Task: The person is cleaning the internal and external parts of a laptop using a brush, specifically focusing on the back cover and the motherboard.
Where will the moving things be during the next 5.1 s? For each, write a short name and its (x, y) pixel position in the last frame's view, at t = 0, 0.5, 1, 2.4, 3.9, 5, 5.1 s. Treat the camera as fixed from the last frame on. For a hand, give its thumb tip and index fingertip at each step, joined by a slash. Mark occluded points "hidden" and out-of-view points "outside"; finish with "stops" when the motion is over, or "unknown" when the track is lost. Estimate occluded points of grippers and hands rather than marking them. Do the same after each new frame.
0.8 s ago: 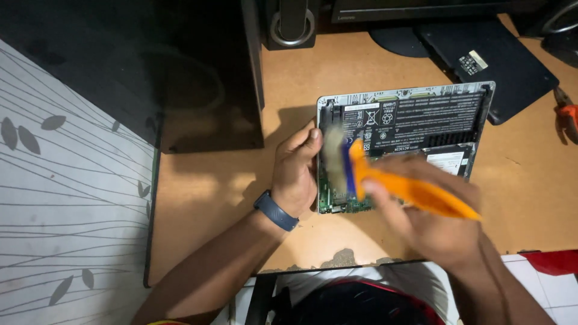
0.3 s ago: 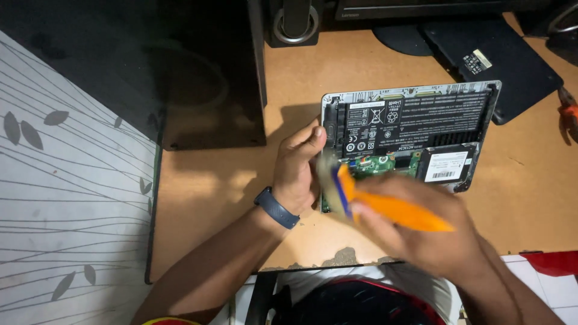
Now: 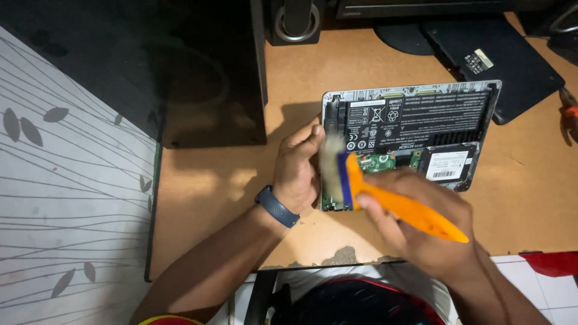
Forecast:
orange-handled paintbrush: (384, 195) (366, 189) (361, 194) (370, 230) (454, 212) (450, 225) (504, 209)
left hand: (323, 126)/(340, 118) (325, 134)/(336, 128) (320, 130)/(332, 129) (326, 130)/(333, 115) (320, 127)/(336, 116) stops
right hand: (356, 212)/(353, 200) (348, 184)/(353, 174) (348, 196)/(349, 191) (352, 232)/(353, 220) (445, 219)/(442, 213) (450, 229)/(450, 216) (487, 212)/(487, 204)

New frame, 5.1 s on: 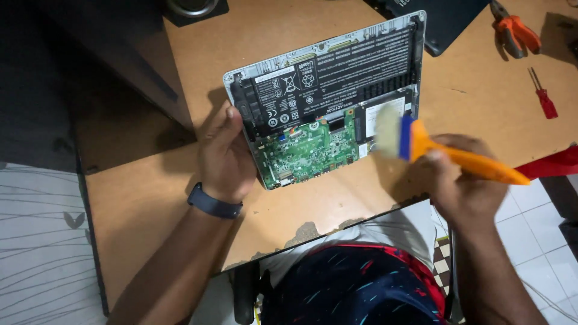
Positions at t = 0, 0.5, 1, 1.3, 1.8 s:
silver laptop with exposed motherboard: (329, 106) (324, 105) (324, 101) (321, 102) (319, 113)
orange-handled paintbrush: (443, 152) (400, 184) (404, 167) (385, 193) (449, 103)
right hand: (427, 158)/(427, 150) (389, 181)/(393, 176) (399, 170)/(396, 168) (387, 194)/(383, 183) (450, 85)/(456, 80)

